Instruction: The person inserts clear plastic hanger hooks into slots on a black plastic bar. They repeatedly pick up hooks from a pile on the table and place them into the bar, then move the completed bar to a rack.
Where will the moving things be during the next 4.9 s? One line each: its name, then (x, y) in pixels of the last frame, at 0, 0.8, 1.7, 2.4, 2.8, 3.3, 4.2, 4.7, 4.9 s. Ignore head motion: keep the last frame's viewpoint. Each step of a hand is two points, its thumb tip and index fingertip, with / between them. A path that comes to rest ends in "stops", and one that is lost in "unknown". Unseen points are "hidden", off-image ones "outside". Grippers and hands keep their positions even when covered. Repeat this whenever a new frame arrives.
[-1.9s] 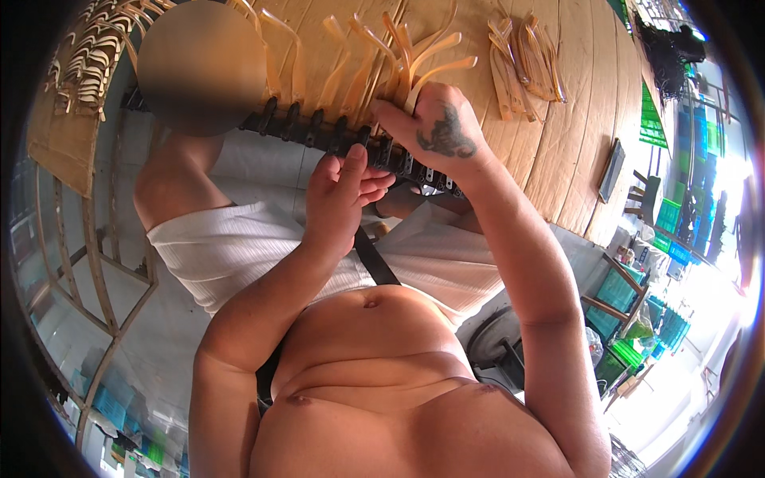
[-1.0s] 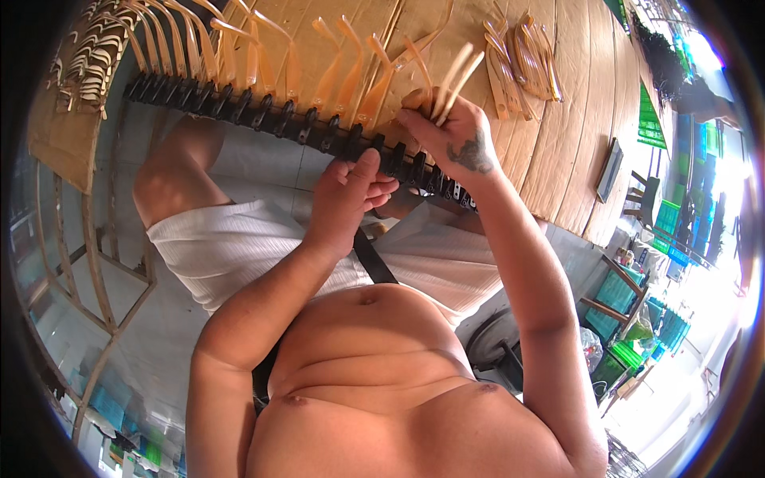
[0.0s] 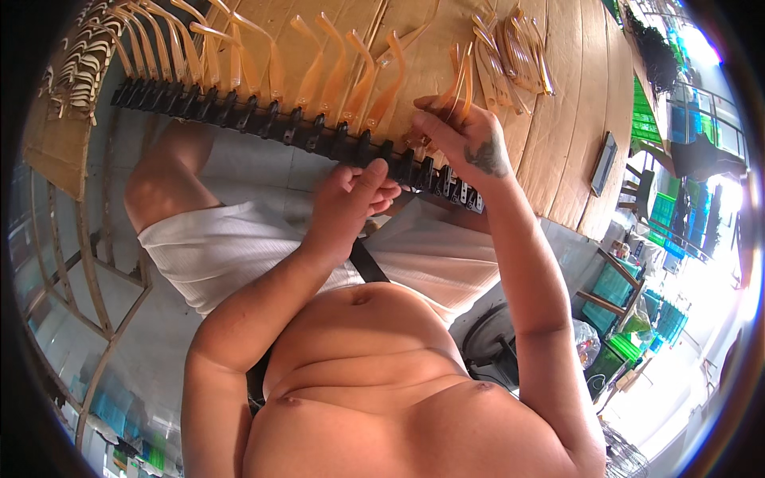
long black clip bar: (293, 130) (297, 133) (303, 136) (310, 136) (314, 137) (313, 140) (317, 140) (321, 141) (325, 143)
clear amber plastic hook: (361, 86) (357, 90) (374, 95) (375, 91) (368, 91) (365, 95) (384, 104) stops
clear amber plastic hook: (387, 90) (385, 97) (400, 103) (396, 100) (390, 102) (388, 103) (410, 114) stops
clear amber plastic hook: (448, 98) (414, 111) (427, 119) (424, 112) (418, 111) (416, 112) (433, 124) stops
clear amber plastic hook: hidden (437, 88) (459, 102) (492, 140) (465, 118) (455, 115) (473, 99) (467, 126) (467, 127)
left hand: (377, 162)/(381, 180) (385, 165)/(389, 182) (400, 170)/(405, 191) (407, 172)/(414, 192) (416, 178)/(424, 199) (413, 180)/(421, 200) (431, 189)/(433, 205) stops
right hand: (421, 118)/(419, 113) (412, 128)/(413, 123) (424, 134)/(423, 127) (473, 145)/(466, 129) (447, 131)/(437, 126) (443, 139)/(431, 133) (472, 128)/(469, 120) (456, 155)/(455, 147) (457, 154)/(456, 146)

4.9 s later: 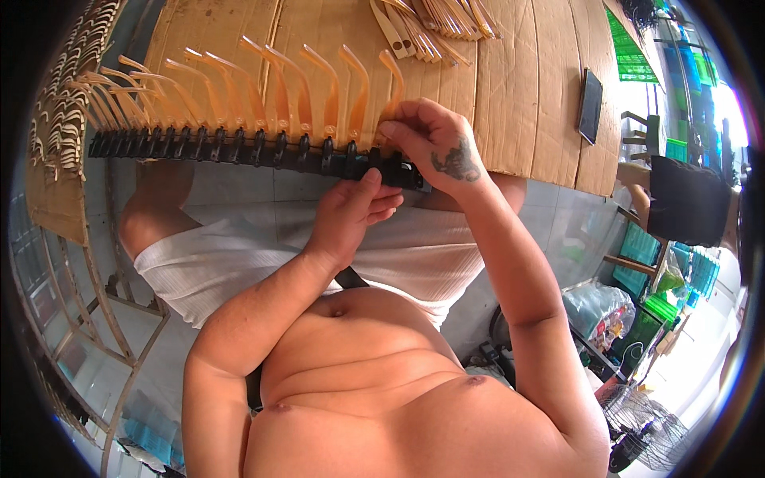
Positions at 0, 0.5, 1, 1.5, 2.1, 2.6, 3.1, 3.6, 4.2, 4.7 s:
clear amber plastic hook: (332, 103) (332, 103) (332, 104) (332, 104) (324, 106) (324, 106) (323, 105) (324, 105) (325, 105) (343, 117)
clear amber plastic hook: (359, 105) (359, 105) (360, 107) (360, 106) (350, 109) (351, 108) (350, 106) (351, 107) (351, 106) (369, 122)
clear amber plastic hook: (394, 97) (396, 102) (389, 110) (387, 113) (377, 115) (378, 115) (377, 113) (378, 113) (378, 113) (396, 128)
clear amber plastic hook: hidden hidden hidden hidden hidden (425, 71) (452, 93) (425, 113) (417, 112) (435, 133)
bunch of amber plastic hooks: (404, 30) (404, 30) (404, 30) (396, 9) (394, 49) (428, 34) stops
left hand: (372, 170)/(384, 191) (373, 169)/(386, 186) (372, 171)/(388, 191) (374, 171)/(386, 191) (367, 169)/(387, 188) (367, 169)/(390, 190) (373, 172)/(396, 190) (392, 174)/(409, 195) (392, 175)/(410, 195) (384, 182)/(397, 202)
right hand: (391, 128)/(390, 120) (390, 128)/(392, 119) (397, 128)/(393, 118) (382, 35)/(404, 22) (422, 74)/(426, 66) (447, 90)/(448, 84) (444, 102)/(434, 90) (408, 136)/(406, 128) (404, 140)/(401, 130) (458, 124)/(435, 124)

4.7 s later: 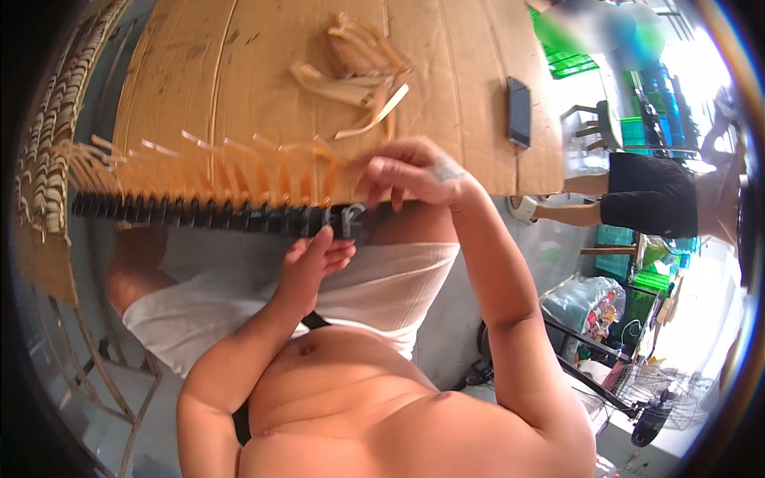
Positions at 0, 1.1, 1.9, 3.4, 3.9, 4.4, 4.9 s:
long black clip bar: (215, 215) (223, 209) (214, 216) (198, 211) (235, 217) (290, 265) (288, 267)
clear amber plastic hook: (261, 174) hidden (241, 173) (260, 161) (306, 164) (378, 221) (379, 222)
clear amber plastic hook: (283, 174) hidden (262, 170) (280, 161) (324, 166) (394, 222) (395, 223)
clear amber plastic hook: (306, 176) hidden (284, 169) (300, 163) (346, 169) (408, 223) (409, 225)
clear amber plastic hook: (330, 177) hidden (308, 172) (324, 163) (365, 170) (423, 223) (425, 225)
clear amber plastic hook: (356, 177) hidden (333, 169) (346, 163) (386, 173) (435, 223) (438, 225)
clear amber plastic hook: (380, 116) (398, 84) (365, 165) (366, 167) (406, 178) (443, 228) (449, 228)
left hand: (326, 227)/(343, 243) (313, 223)/(329, 232) (348, 230)/(367, 241) (162, 214)/(184, 217) (195, 216)/(205, 221) (269, 259)/(281, 266) (267, 250)/(276, 254)
right hand: (372, 165)/(357, 168) (424, 111)/(417, 108) (358, 188)/(352, 183) (372, 211)/(358, 222) (435, 215)/(423, 218) (481, 262)/(479, 253) (485, 238)/(479, 227)

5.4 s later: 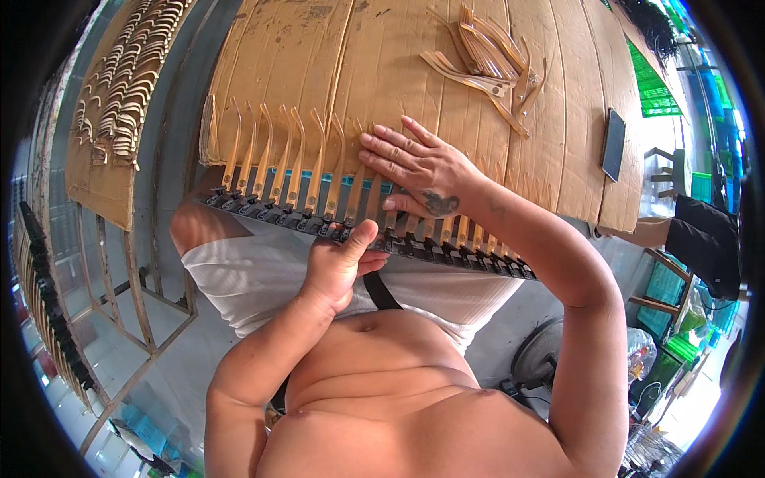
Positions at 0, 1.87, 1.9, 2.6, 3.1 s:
long black clip bar: (371, 238) (383, 245) (381, 246) (94, 196) (29, 182)
left hand: (367, 223)/(368, 229) (369, 232)/(369, 235) (369, 234)/(369, 235) (67, 192)/(81, 172) (116, 244)/(136, 219)
right hand: (388, 202)/(368, 152) (556, 275)/(535, 287) (554, 279)/(537, 288) (331, 247)/(314, 250) (65, 185)/(68, 189)

